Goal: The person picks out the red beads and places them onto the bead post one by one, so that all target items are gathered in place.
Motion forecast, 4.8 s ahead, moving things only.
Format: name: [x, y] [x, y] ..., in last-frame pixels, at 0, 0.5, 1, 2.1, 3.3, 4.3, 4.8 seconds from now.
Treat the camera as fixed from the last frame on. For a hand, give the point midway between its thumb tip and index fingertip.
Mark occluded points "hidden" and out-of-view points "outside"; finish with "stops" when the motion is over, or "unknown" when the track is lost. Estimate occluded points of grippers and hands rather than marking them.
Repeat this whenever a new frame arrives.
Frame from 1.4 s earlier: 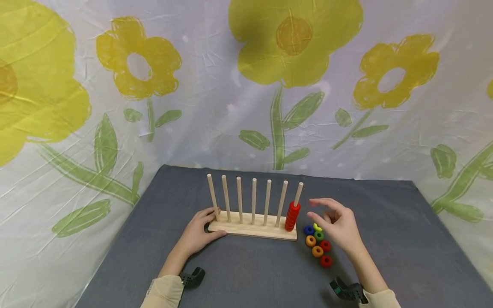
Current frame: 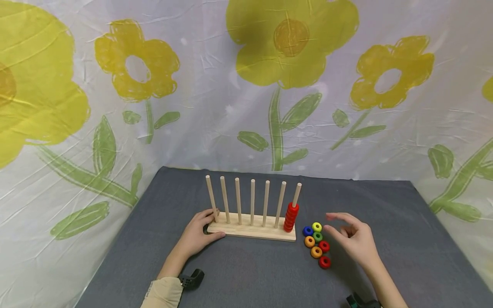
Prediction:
right hand: [317, 220] [326, 230] [322, 234] [318, 241] [316, 245] [317, 243] [318, 240]

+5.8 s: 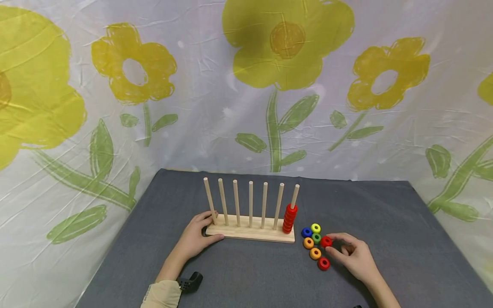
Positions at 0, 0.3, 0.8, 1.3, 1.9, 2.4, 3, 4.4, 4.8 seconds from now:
red ring bead: [327, 241] [327, 239] [330, 235] [325, 230] [326, 226] [323, 221] [321, 217] [310, 207] [308, 203]
right hand: [317, 240] [317, 238] [321, 234] [317, 230] [317, 226] [315, 221] [312, 216] [303, 207] [301, 204]

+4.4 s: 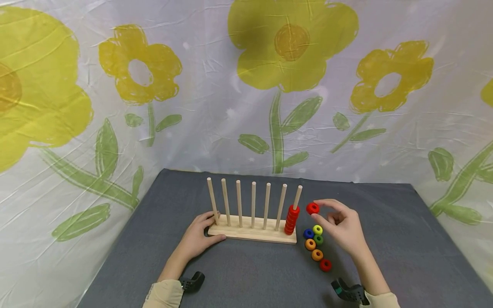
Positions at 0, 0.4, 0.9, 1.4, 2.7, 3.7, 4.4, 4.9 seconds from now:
red ring bead: [313, 208] [311, 204] [309, 201] [310, 197] [309, 186] [301, 185] [300, 188] [299, 189]
right hand: [306, 208] [304, 205] [303, 202] [303, 198] [302, 188] [294, 187] stops

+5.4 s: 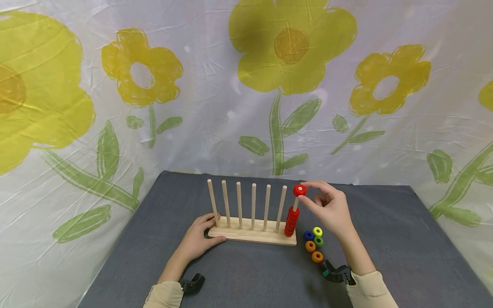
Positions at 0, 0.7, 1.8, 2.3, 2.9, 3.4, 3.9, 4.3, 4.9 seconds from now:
red ring bead: [300, 191] [300, 191] [295, 206] stops
right hand: [292, 191] [292, 192] [294, 193] [306, 206] [321, 226] [322, 252] [317, 260] [316, 262] [316, 264]

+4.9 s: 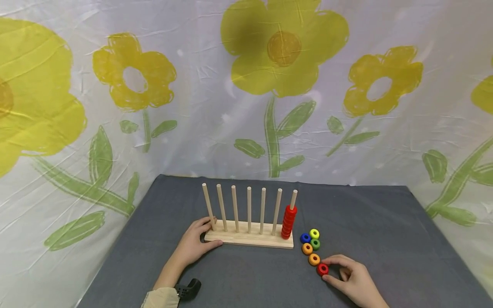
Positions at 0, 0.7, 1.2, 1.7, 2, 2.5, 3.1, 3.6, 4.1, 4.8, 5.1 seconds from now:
red ring bead: [323, 269] [323, 269] [323, 268] [325, 260] [323, 256] [319, 249] [319, 233] [318, 226] [310, 220] [308, 216] [308, 213]
right hand: [313, 266] [314, 267] [314, 266] [315, 260] [313, 254] [309, 247] [311, 233] [308, 226] [302, 220] [301, 216] [301, 213]

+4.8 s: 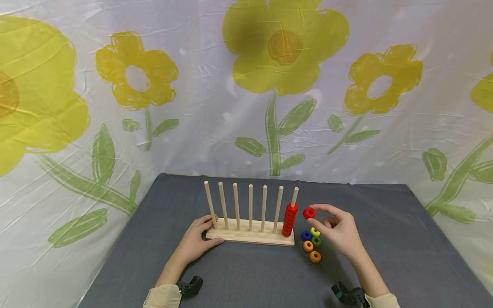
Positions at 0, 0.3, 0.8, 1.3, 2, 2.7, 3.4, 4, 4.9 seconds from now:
red ring bead: [309, 213] [309, 210] [309, 207] [307, 204] [306, 201] [305, 191] [301, 185] [298, 185] [297, 190]
right hand: [302, 213] [302, 211] [301, 208] [299, 205] [298, 201] [298, 192] [294, 187] [291, 188] [289, 192]

